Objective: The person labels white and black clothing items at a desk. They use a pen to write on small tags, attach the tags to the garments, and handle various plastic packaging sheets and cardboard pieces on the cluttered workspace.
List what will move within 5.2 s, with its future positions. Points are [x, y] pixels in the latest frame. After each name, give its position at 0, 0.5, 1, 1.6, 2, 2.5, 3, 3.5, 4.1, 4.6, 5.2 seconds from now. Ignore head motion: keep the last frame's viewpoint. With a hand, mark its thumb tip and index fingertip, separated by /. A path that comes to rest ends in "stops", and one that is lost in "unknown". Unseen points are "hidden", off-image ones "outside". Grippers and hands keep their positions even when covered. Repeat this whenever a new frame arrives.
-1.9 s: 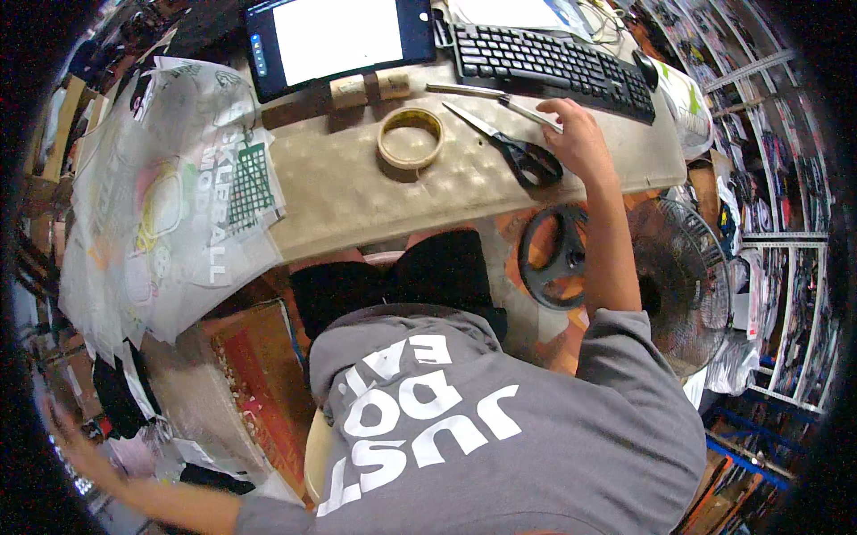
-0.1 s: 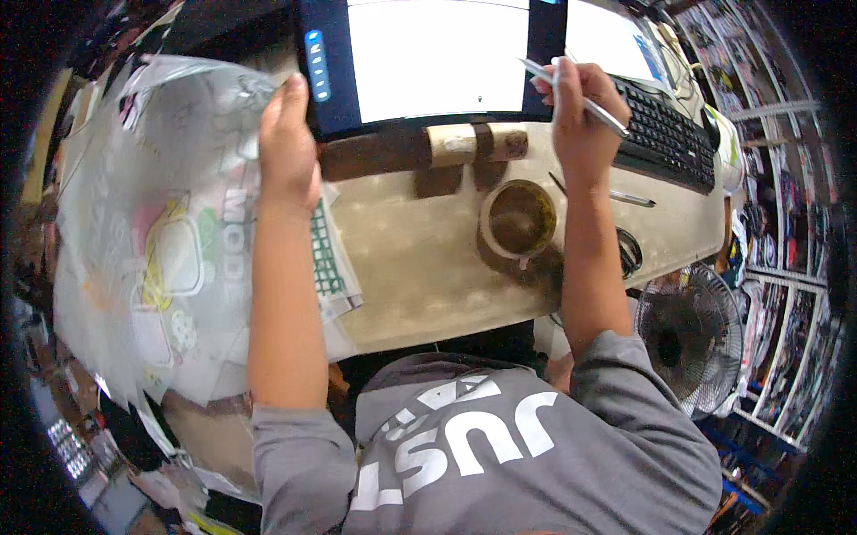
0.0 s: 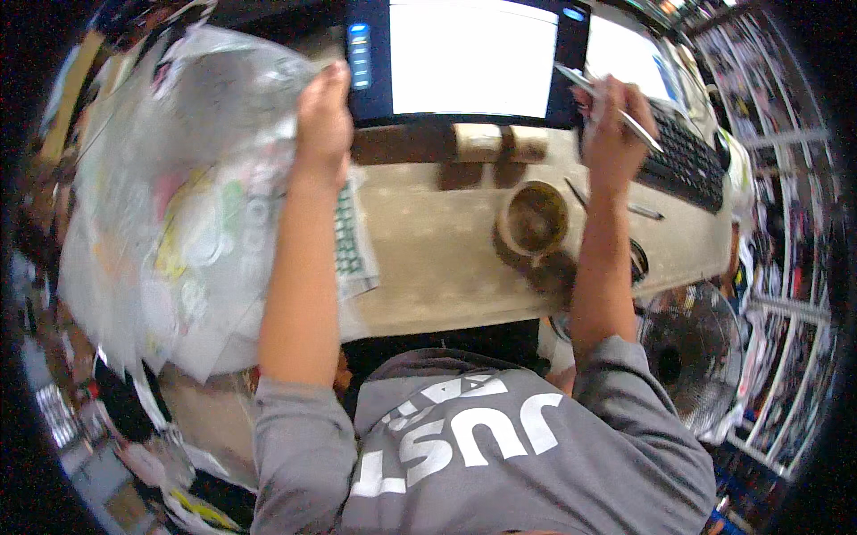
black shorts with white drawstring: hidden [120, 409] [122, 378] [106, 383] [74, 424] [256, 266] [268, 264] [269, 252] [316, 259] [353, 254] [289, 306]
silver stylus: [609, 107] [638, 171] [633, 178] [636, 194] [628, 191] [616, 203] [601, 199] stops
left hand: [339, 64]/[359, 71] [93, 386]/[101, 378] [125, 407]/[134, 416] [66, 419]/[65, 412] unknown
right hand: [610, 82]/[600, 88] [631, 166]/[630, 165] [630, 175]/[627, 172] [650, 189]/[646, 184] [644, 189]/[641, 178] [616, 206]/[619, 192] [389, 188]/[331, 165] [467, 254]/[440, 232] [514, 249]/[530, 246] [499, 268]/[505, 247] [502, 281]/[529, 231]

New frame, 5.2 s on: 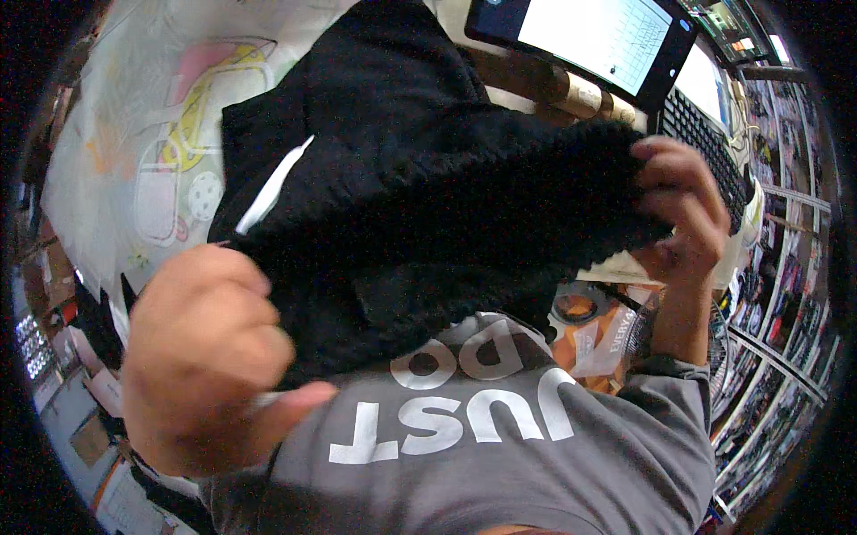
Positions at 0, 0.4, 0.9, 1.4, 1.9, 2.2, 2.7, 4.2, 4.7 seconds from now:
black shorts with white drawstring: [415, 201] [379, 132] [387, 148] [368, 143] [370, 154] [363, 159] [369, 165] [367, 152] [367, 152]
left hand: [298, 375]/[247, 322] [259, 116]/[229, 62] [234, 132]/[231, 105] [234, 135]/[232, 126] [212, 147]/[198, 136] [213, 150]/[197, 142] [220, 155]/[199, 149] [283, 286]/[288, 279] [234, 306]/[236, 292]
right hand: [612, 227]/[641, 187] [438, 206]/[419, 148] [634, 224]/[626, 210] [558, 223]/[545, 208] [251, 150]/[246, 139] [261, 153]/[256, 144] [261, 153]/[262, 138] [405, 192]/[381, 189] [662, 197]/[649, 180]

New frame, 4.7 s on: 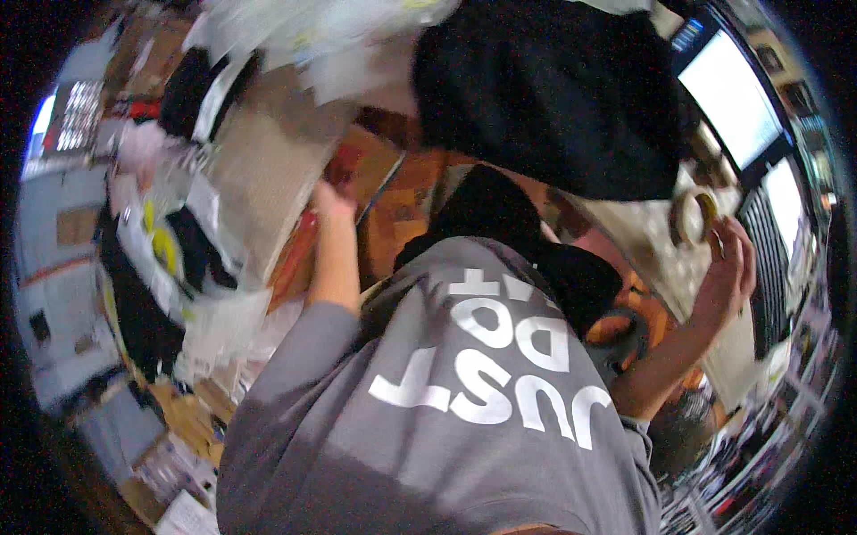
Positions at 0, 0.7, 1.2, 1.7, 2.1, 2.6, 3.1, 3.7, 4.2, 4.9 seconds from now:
black shorts with white drawstring: [549, 96] [549, 96] [549, 96] [549, 96] [549, 96] [549, 96] [547, 92] [527, 94] [588, 132] [554, 125]
roll of masking tape: [695, 217] [686, 239] [681, 243] [708, 212] [713, 206] [684, 219] stops
black-handled scissors: [716, 284] [716, 284] [713, 282] [679, 323] [659, 285] [698, 315] [716, 298] stops
clear ballpoint pen with black ends: [741, 278] [741, 278] [741, 278] [741, 278] [741, 278] [741, 278] [741, 274] [789, 291] [543, 88] [538, 71]
small masking tape label: hidden hidden hidden hidden [690, 188] hidden hidden hidden hidden [494, 74]
left hand: [312, 165]/[321, 156] [674, 258]/[669, 239] [680, 243]/[667, 236] [691, 187]/[688, 199] [689, 187]/[686, 198] [681, 184]/[679, 174] [463, 8]/outside [446, 18]/outside [477, 75]/[473, 39] [483, 68]/[482, 37]
right hand: [734, 239]/[728, 222] [684, 272]/[692, 259] [704, 314]/[715, 311] [669, 361]/[676, 308] [630, 323]/[655, 272] [679, 333]/[704, 309] [737, 304]/[746, 289] [763, 272]/[771, 269] [522, 26]/[503, 23] [516, 56]/[534, 83]

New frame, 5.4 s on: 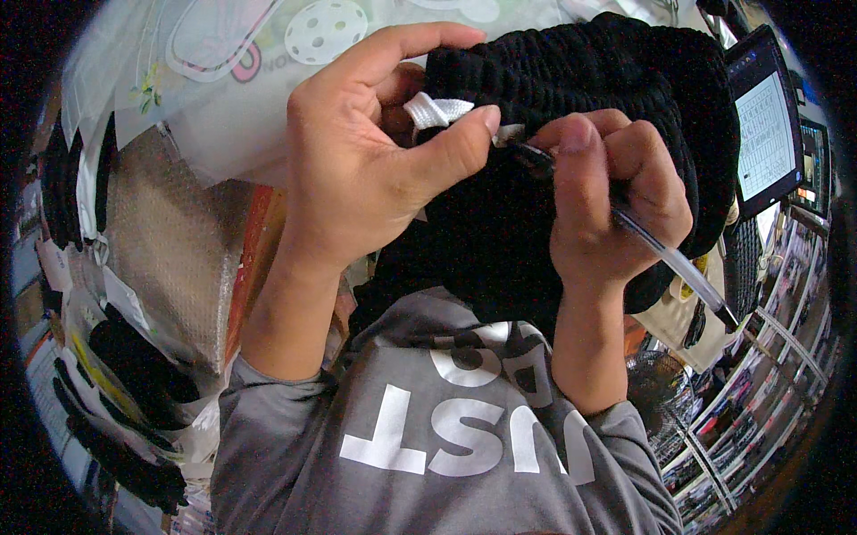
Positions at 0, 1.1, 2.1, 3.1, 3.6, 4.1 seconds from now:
clear ballpoint pen with black ends: [629, 225] [636, 206] [657, 193] [627, 198] stops
right hand: [541, 117]/[576, 166] [557, 100]/[572, 140] [590, 97]/[585, 144] [572, 101]/[583, 162] [570, 100]/[583, 162] [580, 100]/[584, 157]

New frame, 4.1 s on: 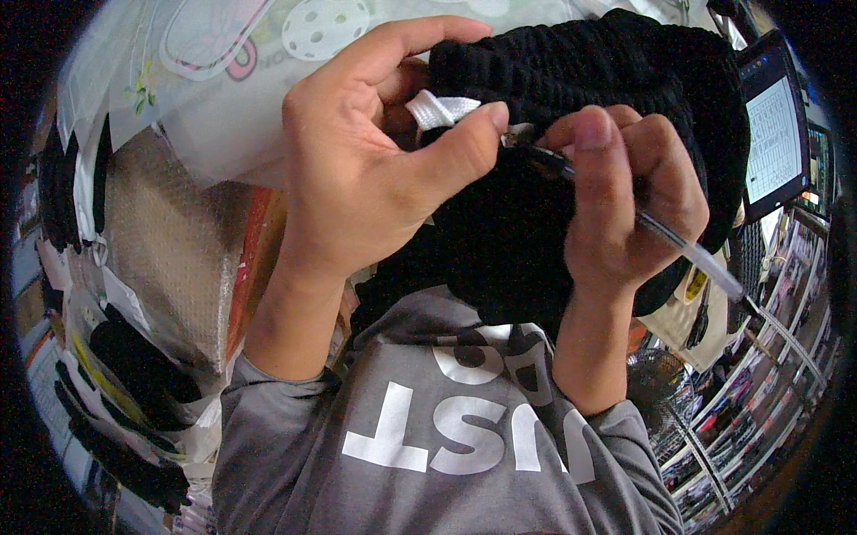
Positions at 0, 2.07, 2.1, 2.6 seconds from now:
right hand: [592, 103]/[594, 163] [738, 195]/[727, 162] [736, 192]/[724, 160] [730, 175]/[713, 148]

